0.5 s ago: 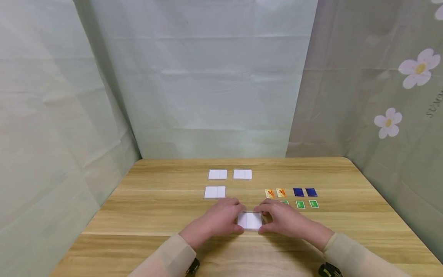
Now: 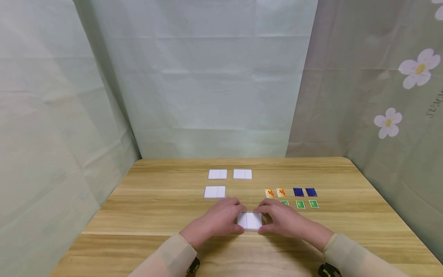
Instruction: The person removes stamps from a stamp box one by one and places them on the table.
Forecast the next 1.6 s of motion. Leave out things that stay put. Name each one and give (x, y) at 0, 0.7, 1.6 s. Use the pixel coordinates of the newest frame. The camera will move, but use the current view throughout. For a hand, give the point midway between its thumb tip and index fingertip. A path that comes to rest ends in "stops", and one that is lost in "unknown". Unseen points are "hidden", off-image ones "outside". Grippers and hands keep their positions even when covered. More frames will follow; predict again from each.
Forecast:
white stamp box: (250, 221) (246, 206) (244, 195)
left hand: (237, 223) (232, 208) (230, 195)
right hand: (248, 224) (246, 208) (242, 196)

